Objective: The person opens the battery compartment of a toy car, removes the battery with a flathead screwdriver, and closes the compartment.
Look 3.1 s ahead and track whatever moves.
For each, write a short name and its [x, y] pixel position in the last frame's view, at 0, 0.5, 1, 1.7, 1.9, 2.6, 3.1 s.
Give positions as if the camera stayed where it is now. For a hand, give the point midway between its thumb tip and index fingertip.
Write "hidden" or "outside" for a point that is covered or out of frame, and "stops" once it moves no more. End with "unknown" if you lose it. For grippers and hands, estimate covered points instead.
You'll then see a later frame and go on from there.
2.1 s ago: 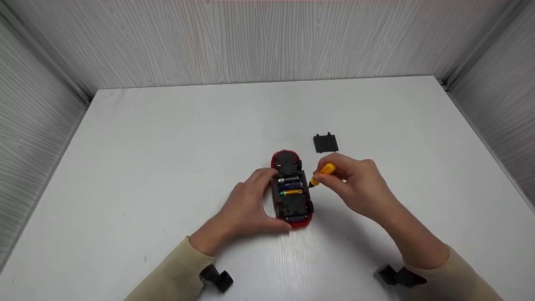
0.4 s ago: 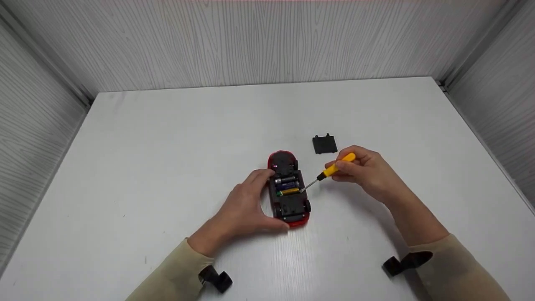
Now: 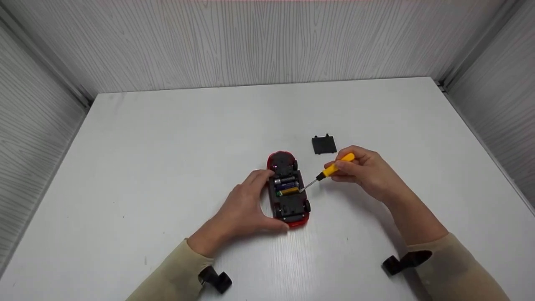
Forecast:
yellow-handled screwdriver: [329, 171] [329, 170] [329, 170] [329, 169] [329, 169] [338, 161] [349, 147]
right hand: [331, 160] [330, 159] [331, 158] [331, 158] [331, 158] [341, 149] [354, 137]

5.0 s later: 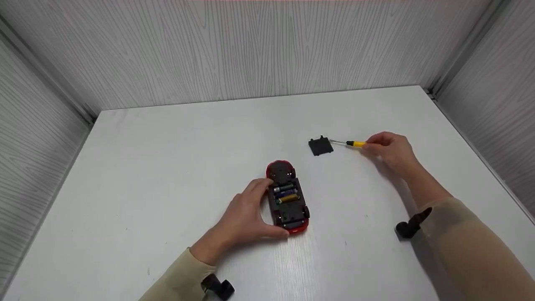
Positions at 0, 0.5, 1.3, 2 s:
right hand: [361, 140] [359, 144] [360, 141] [318, 156]

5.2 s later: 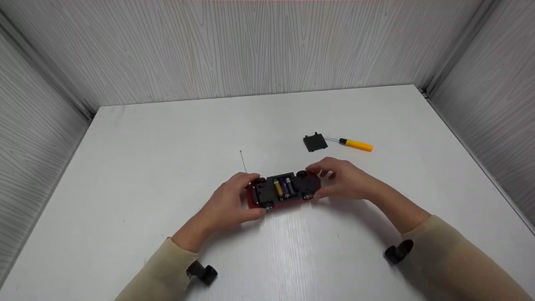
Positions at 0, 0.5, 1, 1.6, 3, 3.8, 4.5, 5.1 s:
right hand: [306, 181] [306, 180] [292, 176] [287, 181] [287, 184] stops

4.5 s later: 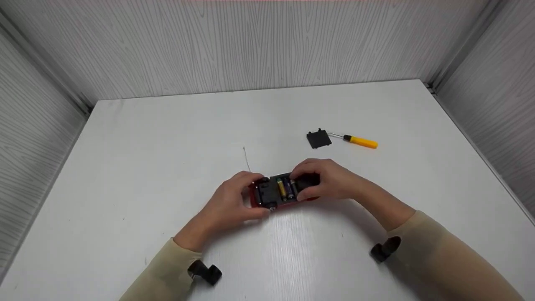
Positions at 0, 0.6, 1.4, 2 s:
black and silver battery: [294, 187] [295, 188] [328, 161] [335, 162]
right hand: [290, 185] [291, 184] [324, 158] [331, 159]

